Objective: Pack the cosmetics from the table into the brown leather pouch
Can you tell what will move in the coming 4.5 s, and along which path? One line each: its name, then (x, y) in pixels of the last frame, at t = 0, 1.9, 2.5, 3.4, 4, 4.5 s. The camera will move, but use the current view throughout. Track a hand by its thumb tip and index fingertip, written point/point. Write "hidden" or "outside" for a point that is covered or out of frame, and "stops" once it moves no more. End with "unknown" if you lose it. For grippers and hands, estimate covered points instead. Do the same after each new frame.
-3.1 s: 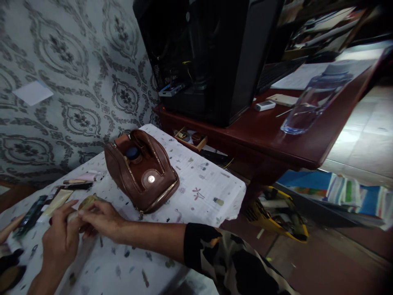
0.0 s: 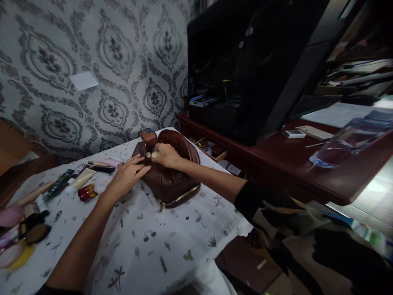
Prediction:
left hand: (149, 167)/(149, 170) (147, 167)/(151, 171) (146, 167)/(150, 172) (144, 165)/(149, 165) (125, 182)/(125, 169) (86, 197)/(75, 190)
right hand: (154, 158)/(155, 154) (150, 162)/(151, 161) (159, 159)/(155, 161) (152, 180)/(160, 177) (155, 180)/(161, 174) (152, 180)/(152, 165)

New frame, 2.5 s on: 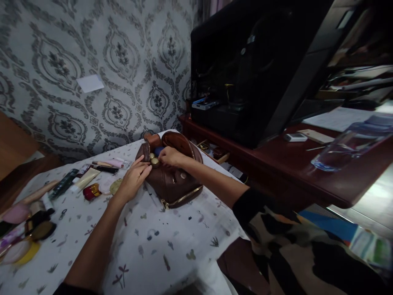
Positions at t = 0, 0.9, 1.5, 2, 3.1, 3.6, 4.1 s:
small black jar with bronze lid: (43, 229) (43, 229) (43, 229) (43, 229) hidden hidden (76, 225)
left hand: (151, 167)/(154, 172) (149, 166)/(153, 166) (130, 182)/(130, 169) (91, 196)/(80, 188) (69, 206)/(64, 206) (77, 215)/(75, 212) (77, 212)/(77, 221)
right hand: (162, 160)/(159, 162) (156, 180)/(164, 177) (159, 180)/(165, 175) (157, 180)/(156, 165) (122, 218)/(119, 220) (121, 222)/(118, 227) (122, 221)/(119, 225)

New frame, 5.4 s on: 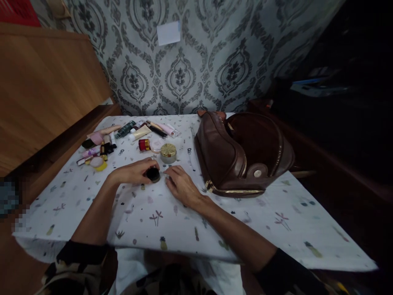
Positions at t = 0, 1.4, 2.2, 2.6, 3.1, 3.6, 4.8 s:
small black jar with bronze lid: (152, 174) (172, 174) (172, 176) (172, 176) (173, 178) (176, 176) (237, 136)
left hand: (153, 183)/(157, 171) (164, 169)/(170, 157) (215, 142)/(243, 140) (213, 144)/(233, 142) (229, 154)/(226, 147) (225, 151)/(211, 159) (223, 147)/(208, 158)
right hand: (167, 179)/(162, 176) (167, 181)/(169, 168) (165, 182)/(168, 169) (166, 182)/(170, 171) (167, 183)/(171, 174) (170, 182)/(174, 176) (225, 141)/(226, 132)

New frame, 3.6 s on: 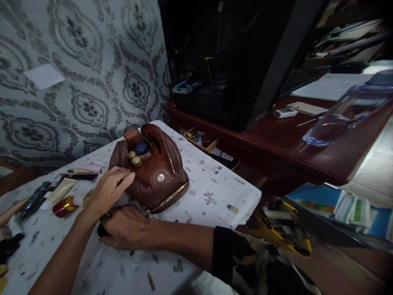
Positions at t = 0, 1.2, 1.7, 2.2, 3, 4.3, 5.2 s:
small black jar with bronze lid: (103, 229) (139, 155) (139, 165) hidden hidden hidden hidden
left hand: (133, 174)/(131, 186) (127, 172)/(122, 189) (128, 173)/(127, 188) (128, 173)/(126, 188) (129, 174)/(131, 186) (128, 173)/(133, 182) (128, 176)/(134, 161)
right hand: (96, 242)/(106, 227) (136, 161)/(136, 151) (141, 173)/(141, 166) (139, 174)/(141, 166) (137, 173)/(142, 166) (140, 165)/(140, 164) (145, 182)/(147, 180)

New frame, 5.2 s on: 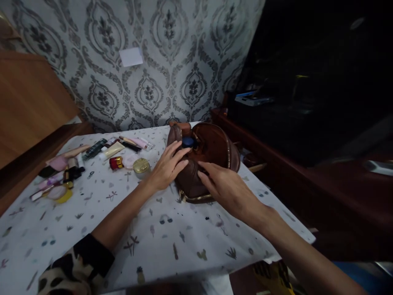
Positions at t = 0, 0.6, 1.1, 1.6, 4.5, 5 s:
round frosted jar with gold lid: (142, 168) (142, 168) (144, 168) (143, 171) (173, 161) (232, 131)
left hand: (186, 160)/(190, 149) (152, 167)/(150, 155) (151, 168)/(150, 159) (142, 159)/(146, 156) (173, 166)/(179, 142) (221, 148)/(211, 106)
right hand: (199, 172)/(197, 170) (197, 173)/(196, 164) (193, 172)/(195, 158) (146, 171)/(148, 161) (169, 136)/(166, 164) unknown

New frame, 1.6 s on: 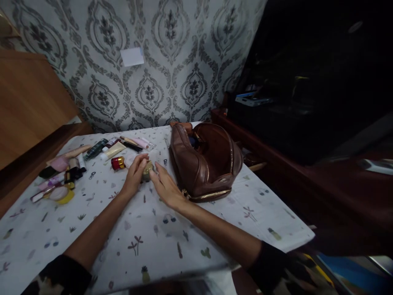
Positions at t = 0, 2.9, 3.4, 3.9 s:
round frosted jar with gold lid: (147, 171) (181, 161) (241, 131) (238, 131)
left hand: (145, 159)/(148, 156) (179, 165)/(186, 142) (227, 148)/(218, 106) (222, 148)/(211, 102)
right hand: (150, 171)/(150, 161) (174, 136)/(172, 164) unknown

